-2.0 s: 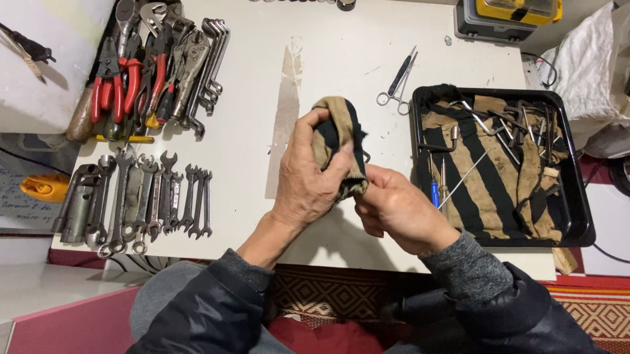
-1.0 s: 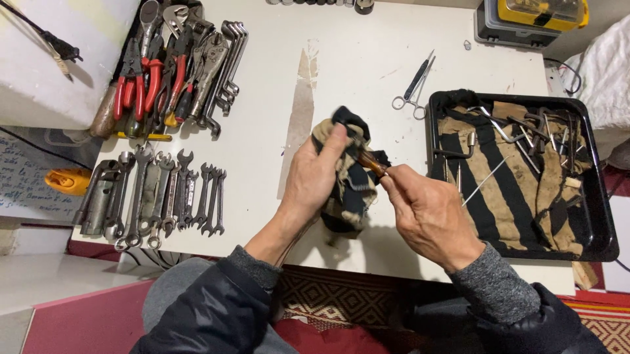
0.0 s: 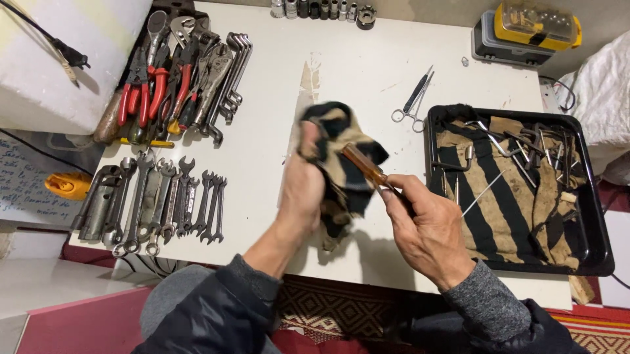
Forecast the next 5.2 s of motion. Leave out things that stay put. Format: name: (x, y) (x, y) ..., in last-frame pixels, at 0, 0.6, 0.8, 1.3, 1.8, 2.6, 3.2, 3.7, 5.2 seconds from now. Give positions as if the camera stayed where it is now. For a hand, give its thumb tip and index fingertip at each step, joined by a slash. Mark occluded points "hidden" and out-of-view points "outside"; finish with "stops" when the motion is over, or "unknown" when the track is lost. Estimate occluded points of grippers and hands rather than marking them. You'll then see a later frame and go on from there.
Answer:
black and tan striped rag: (340, 165) (357, 164) (352, 164) (360, 163) (361, 159) (359, 163) (360, 152) (358, 169) (358, 161)
amber-handled screwdriver: (376, 176) (370, 186) (375, 178) (374, 180) (371, 184) (365, 179) (387, 183) (370, 179) (384, 185)
left hand: (335, 129)/(340, 129) (345, 136)/(355, 145) (348, 144)/(346, 141) (349, 144)/(356, 145) (361, 156)/(356, 143) (346, 149)/(347, 143) (389, 170)/(350, 128) (341, 142)/(345, 149) (354, 140)/(362, 132)
right hand: (386, 193)/(381, 190) (377, 199)/(377, 210) (386, 193)/(376, 194) (384, 197)/(374, 198) (381, 205)/(370, 203) (375, 203)/(357, 205) (382, 193)/(373, 209) (384, 198)/(371, 207) (390, 192)/(378, 204)

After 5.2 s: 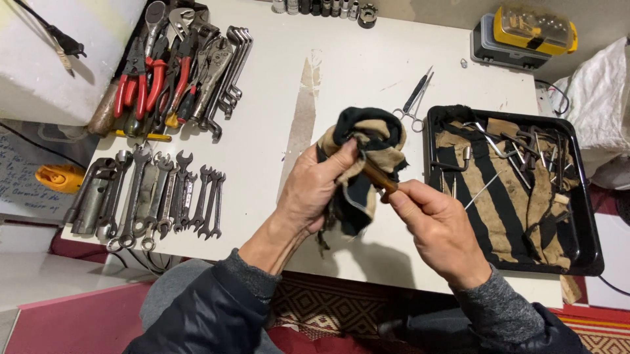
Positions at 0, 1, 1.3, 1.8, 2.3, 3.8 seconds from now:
black and tan striped rag: (362, 159) (349, 170) (343, 164) (345, 177) (372, 167) (361, 189)
left hand: (359, 138)/(367, 130) (363, 141)/(364, 148) (344, 129)/(352, 153) (345, 142)/(335, 165) (341, 138)/(368, 140) (334, 139)/(371, 149)
right hand: (392, 191)/(380, 203) (400, 184)/(386, 195) (403, 185)/(389, 195) (394, 191)/(383, 206) (397, 192)/(385, 210) (392, 200)/(386, 222)

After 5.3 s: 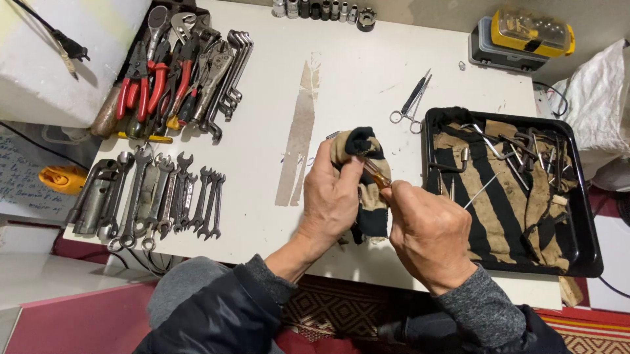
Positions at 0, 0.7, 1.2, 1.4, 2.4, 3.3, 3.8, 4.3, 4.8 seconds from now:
black and tan striped rag: (365, 179) (373, 177) (368, 183) (372, 177) (372, 175) (369, 179) (379, 171) (376, 168) (372, 176)
amber-handled screwdriver: (381, 180) (389, 179) (386, 179) (387, 182) (388, 181) (392, 179) (398, 178) (393, 181) (393, 182)
left hand: (357, 158)/(360, 150) (371, 167)/(367, 142) (357, 164)/(360, 154) (379, 169)/(377, 147) (375, 167)/(370, 149) (359, 152)/(364, 153) (383, 162)/(382, 148) (381, 170)/(373, 142) (374, 164)/(372, 157)
right hand: (389, 194)/(392, 206) (394, 188)/(399, 192) (395, 187)/(397, 193) (397, 191)/(398, 192) (392, 194)/(391, 198) (403, 189)/(391, 199) (400, 187)/(399, 191) (397, 191)/(395, 195) (395, 193)/(396, 198)

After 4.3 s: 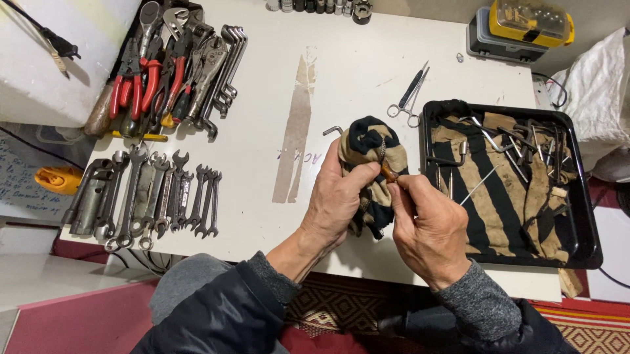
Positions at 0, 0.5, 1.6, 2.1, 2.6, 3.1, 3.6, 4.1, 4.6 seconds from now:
black and tan striped rag: (372, 162) (368, 170) (360, 159) (369, 159) (369, 163) (364, 164) (380, 166) (391, 168) (373, 180)
amber-handled screwdriver: (390, 175) (389, 176) (390, 172) (385, 180) (397, 173) (388, 201) (403, 169) (397, 178) (399, 179)
left hand: (377, 163)/(368, 136) (370, 158)/(367, 151) (351, 142)/(364, 138) (366, 144)/(362, 141) (359, 147)/(363, 149) (364, 156)/(358, 139) (365, 142)/(386, 151) (385, 154)/(383, 125) (373, 139)/(372, 154)
right hand: (393, 185)/(392, 189) (392, 187)/(393, 192) (396, 183)/(392, 171) (383, 187)/(385, 180) (393, 182)/(398, 173) (393, 208)/(391, 200) (399, 182)/(402, 180) (398, 188)/(396, 182) (397, 187)/(399, 178)

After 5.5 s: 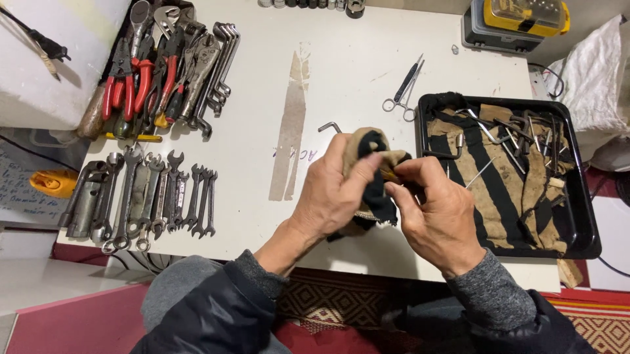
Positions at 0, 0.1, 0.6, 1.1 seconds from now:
black and tan striped rag: (372, 169) (379, 166) (381, 165) (385, 162)
left hand: (382, 154)/(375, 153) (393, 170)/(377, 147) (384, 182)/(382, 131) (379, 177)/(375, 134)
right hand: (390, 183)/(398, 171) (398, 184)/(399, 179) (396, 182)/(402, 173) (402, 180)/(401, 178)

